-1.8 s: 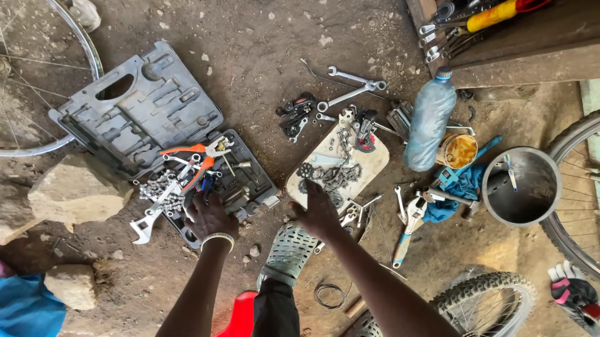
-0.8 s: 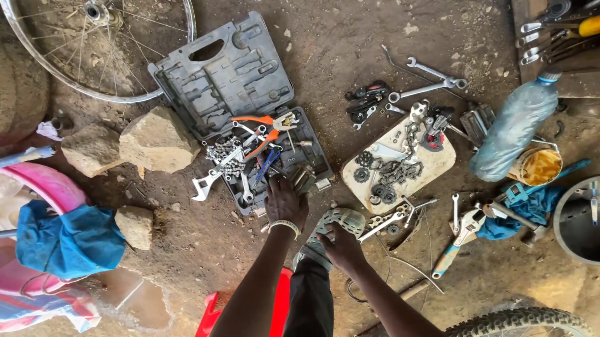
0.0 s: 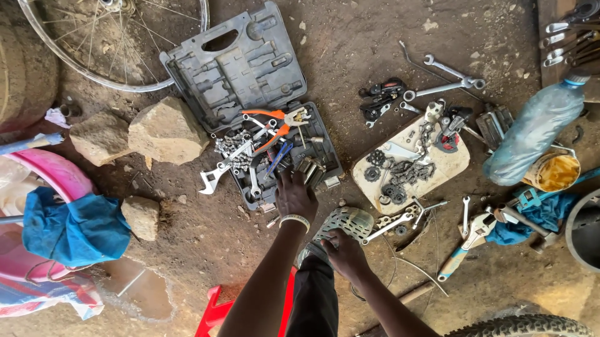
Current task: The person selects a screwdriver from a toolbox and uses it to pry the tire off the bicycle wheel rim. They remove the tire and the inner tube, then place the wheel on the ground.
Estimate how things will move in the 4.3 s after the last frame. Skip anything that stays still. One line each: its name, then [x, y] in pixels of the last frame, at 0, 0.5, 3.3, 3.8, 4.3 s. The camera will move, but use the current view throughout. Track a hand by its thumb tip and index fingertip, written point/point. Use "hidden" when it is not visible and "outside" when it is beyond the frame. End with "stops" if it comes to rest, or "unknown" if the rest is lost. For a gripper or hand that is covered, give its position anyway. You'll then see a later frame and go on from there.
left hand: [306, 189]/[303, 177] [279, 159]/[269, 139] unknown

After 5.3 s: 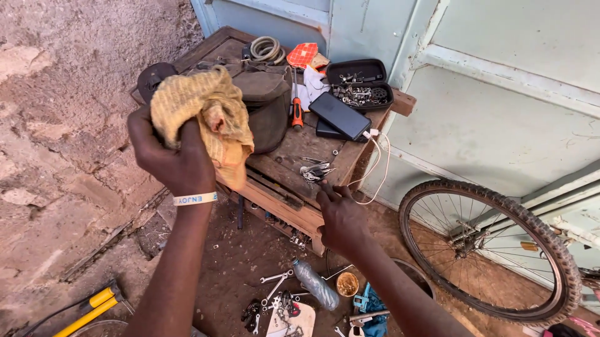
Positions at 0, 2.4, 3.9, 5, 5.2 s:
screwdriver with orange and black handle: [296, 103] outside outside outside outside
dirty yellow rag: [208, 117] [319, 183] hidden hidden hidden
left hand: [193, 118]/[170, 105] outside outside outside outside
right hand: [318, 233]/[322, 204] outside outside outside outside

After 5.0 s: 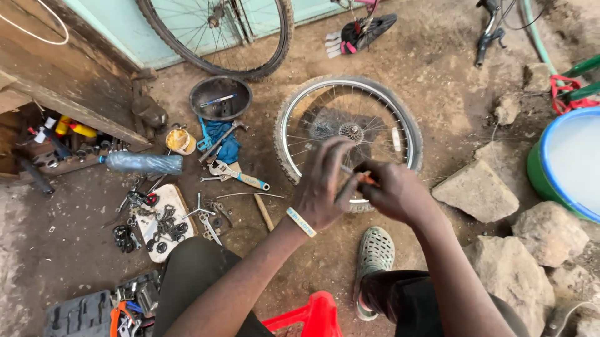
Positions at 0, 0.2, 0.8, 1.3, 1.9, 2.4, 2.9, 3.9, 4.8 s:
bicycle rear wheel with knobby tire and silver rim: [349, 140] [349, 140] [350, 144] [356, 112] [355, 136] [348, 134] [348, 132] [339, 128] [337, 131]
screwdriver with orange and black handle: [358, 175] [402, 154] [426, 164] [394, 130] [405, 159] [389, 148] [384, 124] [361, 131] [393, 119]
left hand: [357, 168]/[352, 140] [333, 144]/[327, 129] [292, 145]/[274, 152] [342, 88]/[331, 93] [344, 119]/[328, 102] [340, 99]/[324, 85] [328, 95]/[320, 91] [321, 86]/[308, 91] [319, 91]/[307, 96]
right hand: [355, 185]/[353, 175] [393, 160]/[395, 153] [423, 169]/[423, 173] [387, 132]/[387, 138] [397, 161]/[391, 147] [384, 148]/[375, 132] [382, 130]/[372, 125] [351, 138]/[347, 123] [383, 126]/[378, 114]

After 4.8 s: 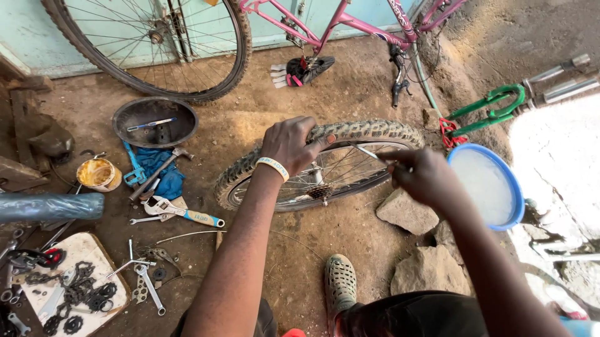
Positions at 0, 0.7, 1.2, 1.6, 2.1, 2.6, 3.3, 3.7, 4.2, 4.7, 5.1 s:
bicycle rear wheel with knobby tire and silver rim: [319, 168] [325, 163] [317, 161] [310, 161] [307, 162] [303, 158] [306, 166] [296, 167] [294, 169] [300, 169] [304, 172]
screwdriver with orange and black handle: [398, 166] [348, 182] [376, 175] [386, 162] [338, 174] [321, 174] [359, 173] [398, 150] [395, 144] [354, 171] [404, 132]
left hand: [332, 138]/[311, 140] [345, 136]/[314, 136] [335, 121]/[315, 124] [330, 119]/[309, 123] [332, 126]/[304, 120] [305, 129]/[290, 120] [289, 143]/[271, 134] [285, 146]/[265, 137] [285, 151]/[266, 141] [280, 149]/[264, 141] [289, 158]/[272, 150]
right hand: [391, 172]/[381, 161] [343, 186]/[346, 170] [374, 185]/[367, 163] [388, 167]/[371, 153] [332, 176]/[333, 160] [316, 170]/[311, 161] [347, 172]/[343, 161] [385, 145]/[373, 144] [369, 145]/[360, 141] [345, 173]/[340, 157] [372, 152]/[368, 150]

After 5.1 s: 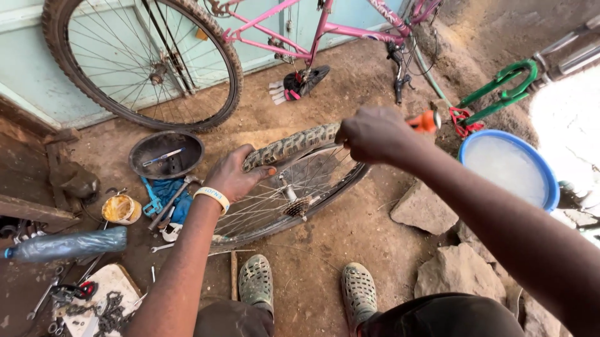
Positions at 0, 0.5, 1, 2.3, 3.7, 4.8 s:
bicycle rear wheel with knobby tire and silver rim: [289, 183] [290, 182] [294, 175] [288, 185] [331, 170] [350, 186]
screwdriver with orange and black handle: [384, 129] [336, 179] [318, 179] [388, 164] [371, 170] [389, 183]
left hand: [270, 172]/[255, 166] [269, 171]/[253, 165] [269, 162]/[253, 151] [258, 183]/[246, 174] [342, 142]/[333, 160] [378, 220]/[368, 204]
right hand: [355, 154]/[352, 152] [332, 186]/[324, 170] [311, 178]/[308, 166] [355, 162]/[350, 158] [374, 132]/[371, 151] [392, 163]/[370, 185]

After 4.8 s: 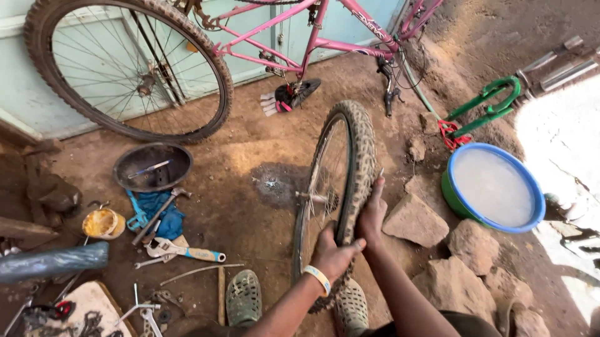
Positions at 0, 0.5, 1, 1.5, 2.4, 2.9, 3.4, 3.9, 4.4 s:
bicycle rear wheel with knobby tire and silver rim: [336, 201] [324, 205] [305, 202] [306, 210] [311, 199] [311, 196] [312, 194] [317, 194] [314, 184]
screwdriver with orange and black handle: [374, 198] [362, 213] [336, 203] [345, 184] [340, 188] [310, 283] [343, 188] [325, 270] [334, 186]
left hand: [362, 237]/[353, 220] [327, 194]/[336, 210] [297, 181]/[296, 181] [343, 210]/[318, 196] [323, 175]/[326, 174] [324, 176]/[309, 170] [312, 175]/[320, 177] [332, 190]/[326, 181] [300, 178]/[303, 183]
right hand: [377, 178]/[356, 200] [359, 196]/[331, 195] [331, 175]/[320, 193] [346, 168]/[332, 190] [340, 154]/[320, 173] [327, 234]/[315, 237] [338, 154]/[329, 166] [342, 220]/[319, 217] [337, 154]/[323, 171]

